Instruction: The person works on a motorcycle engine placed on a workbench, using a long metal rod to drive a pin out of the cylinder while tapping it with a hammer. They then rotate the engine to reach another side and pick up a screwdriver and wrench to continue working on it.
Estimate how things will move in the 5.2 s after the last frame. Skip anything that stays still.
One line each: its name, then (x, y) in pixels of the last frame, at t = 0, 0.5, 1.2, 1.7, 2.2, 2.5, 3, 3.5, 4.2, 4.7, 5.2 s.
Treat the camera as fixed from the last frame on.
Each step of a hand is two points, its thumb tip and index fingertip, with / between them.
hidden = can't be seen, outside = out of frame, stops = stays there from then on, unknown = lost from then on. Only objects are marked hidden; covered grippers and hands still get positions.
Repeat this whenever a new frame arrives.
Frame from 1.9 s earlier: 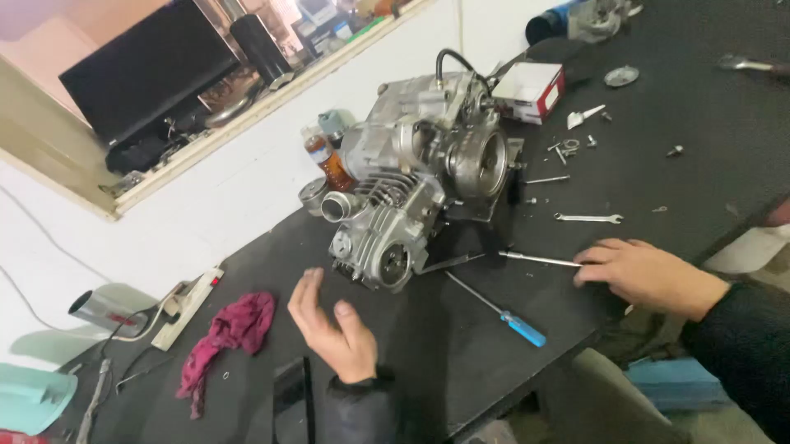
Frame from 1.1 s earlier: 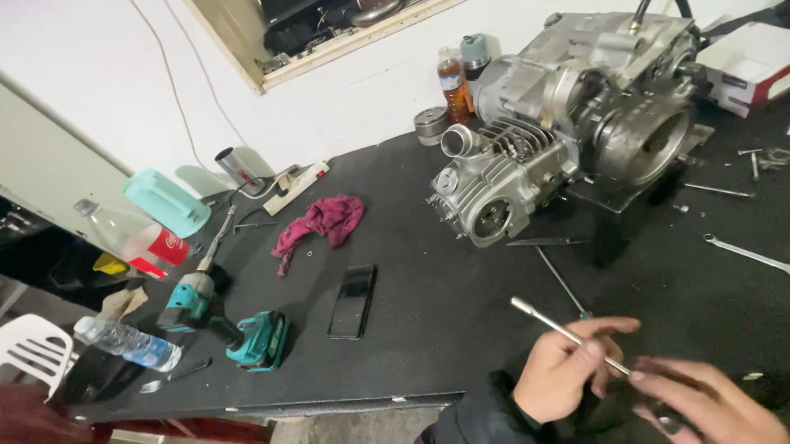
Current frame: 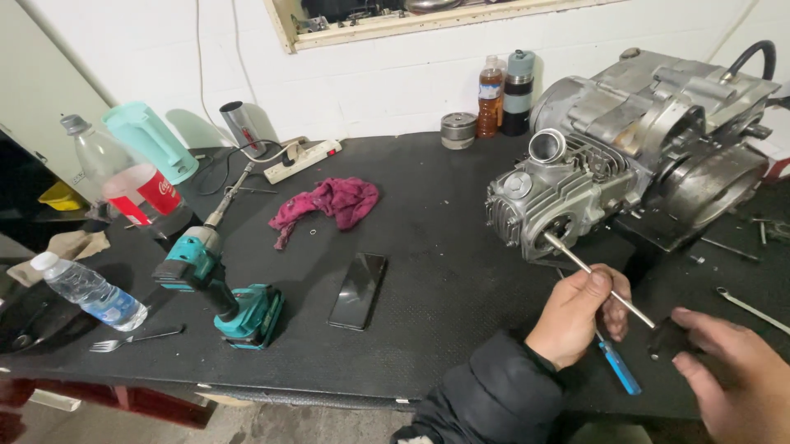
left hand: (604, 272)/(624, 305) (622, 290)/(641, 311) (613, 282)/(631, 307) (604, 275)/(626, 301) (601, 274)/(623, 295) (603, 273)/(624, 294) (600, 268)/(618, 289) (591, 269)/(611, 287) (582, 261)/(603, 280) stops
right hand: (676, 359)/(683, 317) (673, 370)/(706, 325) (676, 334)/(665, 356) (675, 325)/(649, 343) (684, 336)/(640, 356) (658, 337)/(684, 332) (684, 341)/(652, 366) (692, 349)/(642, 369) (684, 345)/(652, 361) (699, 357)/(676, 372) (671, 369)/(696, 347)

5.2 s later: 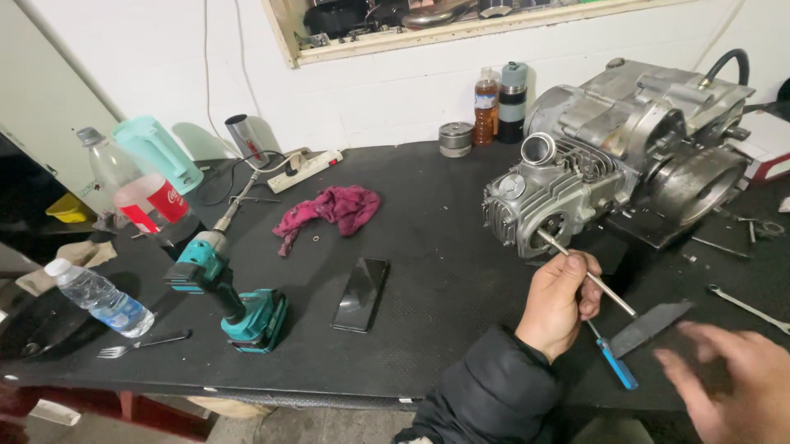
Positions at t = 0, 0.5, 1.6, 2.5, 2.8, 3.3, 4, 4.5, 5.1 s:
T-handle socket wrench with black grip: (596, 280) (595, 282) (593, 287) (613, 286) (612, 283) (611, 277) (607, 278) (601, 278) (599, 281)
left hand: (573, 256)/(593, 274) (568, 254)/(588, 272) (563, 253)/(581, 268) (582, 259)/(601, 272) (575, 256)/(597, 266) (610, 269)/(631, 291) (626, 283)/(641, 294) (611, 278)/(631, 299) (606, 274)/(625, 296)
right hand: (661, 356)/(683, 334) (658, 363)/(694, 326) (638, 359)/(666, 322) (679, 346)/(668, 311) (694, 333)/(677, 295) (663, 343)/(724, 288) (661, 396)/(654, 327) (681, 325)/(646, 357) (674, 357)/(699, 321)

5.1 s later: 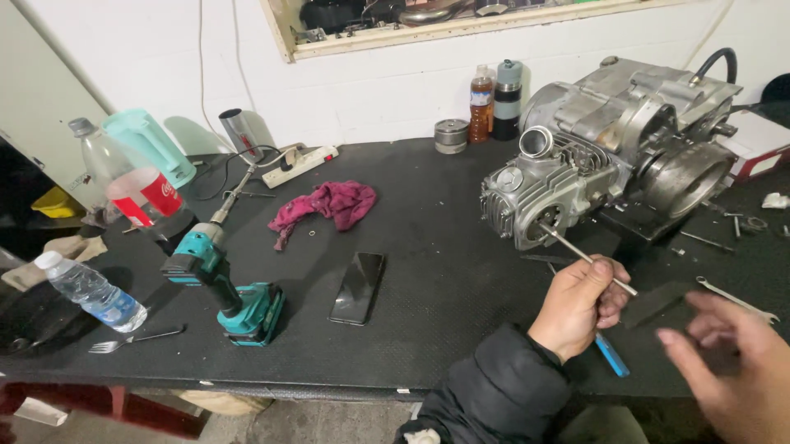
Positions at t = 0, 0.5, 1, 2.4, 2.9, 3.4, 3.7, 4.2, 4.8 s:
left hand: (603, 258)/(621, 279) (604, 257)/(622, 276) (599, 257)/(615, 275) (596, 253)/(611, 269) (594, 257)/(608, 272) (602, 254)/(620, 274) (592, 241)/(613, 259) (606, 251)/(628, 275) (599, 249)/(619, 268)
right hand: (668, 338)/(692, 303) (662, 302)/(674, 302) (677, 310)/(654, 337) (665, 300)/(636, 314) (645, 314)/(664, 308) (661, 325)/(669, 293) (666, 314)/(668, 287) (697, 324)/(685, 291) (672, 351)/(702, 304)

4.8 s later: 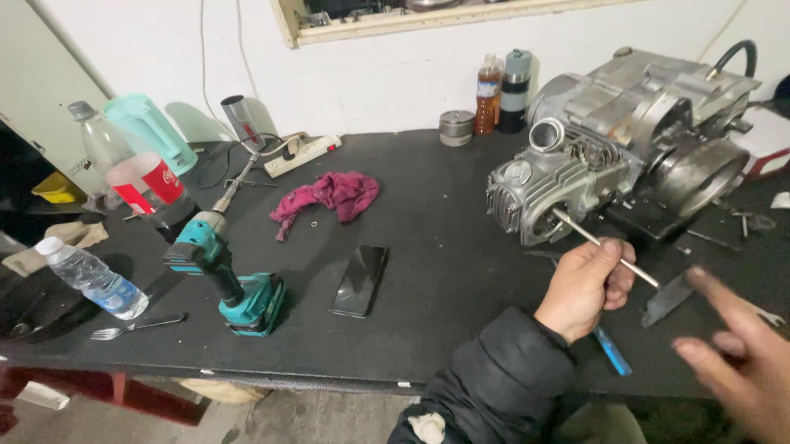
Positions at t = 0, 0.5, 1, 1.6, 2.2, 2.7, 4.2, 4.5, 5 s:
T-handle socket wrench with black grip: (614, 254) (615, 256) (614, 256) (609, 258) (611, 271) (603, 264) (598, 264) stops
left hand: (611, 245)/(630, 265) (609, 241)/(628, 261) (607, 241)/(625, 260) (598, 238)/(617, 258) (609, 255)/(623, 272) (599, 248)/(616, 268) (574, 239)/(594, 257) stops
right hand: (680, 351)/(713, 304) (674, 296)/(644, 316) (691, 291)/(664, 333) (693, 301)/(666, 325) (678, 323)/(658, 297) (685, 308)/(643, 292) (639, 311)/(665, 303) (681, 315)/(647, 347) (671, 298)/(626, 311)

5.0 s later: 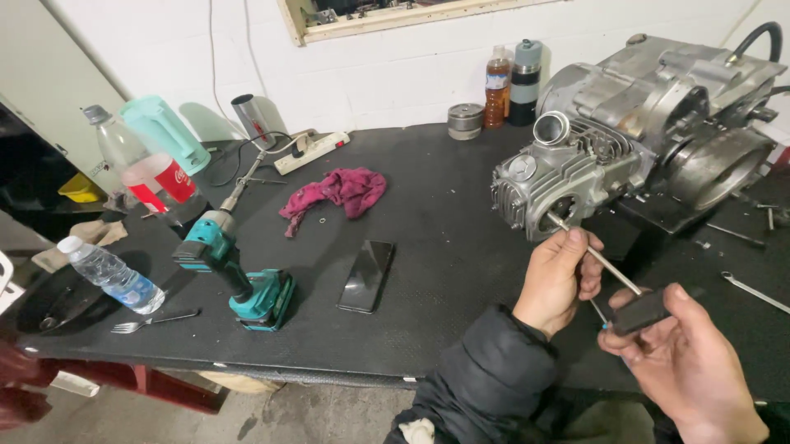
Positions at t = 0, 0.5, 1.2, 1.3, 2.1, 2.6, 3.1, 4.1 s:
T-handle socket wrench with black grip: (601, 259) (621, 267) (618, 262) (610, 261) (587, 303) (498, 308) stops
round metal engine flywheel: (720, 165) (720, 165) (720, 165) (720, 165) (720, 165) (720, 151) (706, 153) (744, 133)
left hand: (576, 229)/(594, 247) (594, 238)/(614, 256) (578, 230)/(602, 246) (575, 229)/(599, 246) (580, 290)/(596, 303) (498, 292)/(511, 311) (497, 289)/(510, 308) (495, 292)/(504, 311)
right hand: (681, 290)/(632, 305) (663, 323)/(663, 284) (676, 316)/(629, 282) (672, 330)/(637, 277) (618, 361)/(601, 320) (686, 204)/(709, 138) (725, 141)/(783, 119) (676, 184)/(775, 107)

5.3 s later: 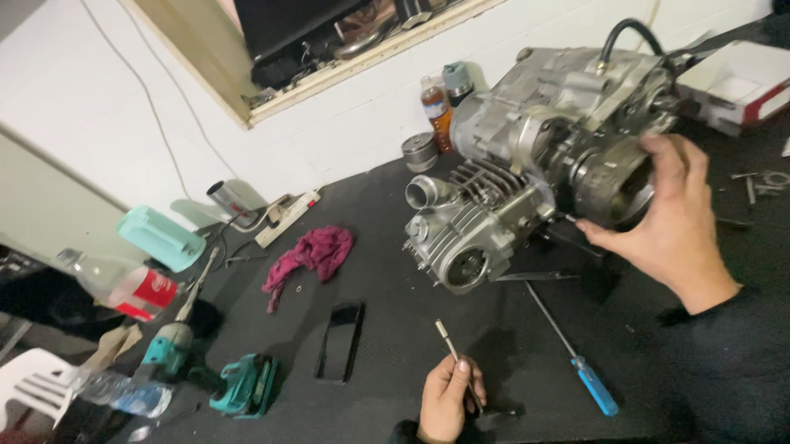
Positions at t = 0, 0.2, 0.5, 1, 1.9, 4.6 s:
T-handle socket wrench with black grip: (465, 370) (464, 374) (451, 379) (468, 364) (443, 373) (477, 382)
round metal engine flywheel: (615, 181) (615, 183) (626, 180) (646, 174) (669, 174) hidden
left hand: (462, 359)/(476, 375) (462, 361)/(476, 377) (452, 367)/(466, 381) (470, 356)/(481, 374) (441, 357)/(451, 371) (478, 368)/(491, 379)

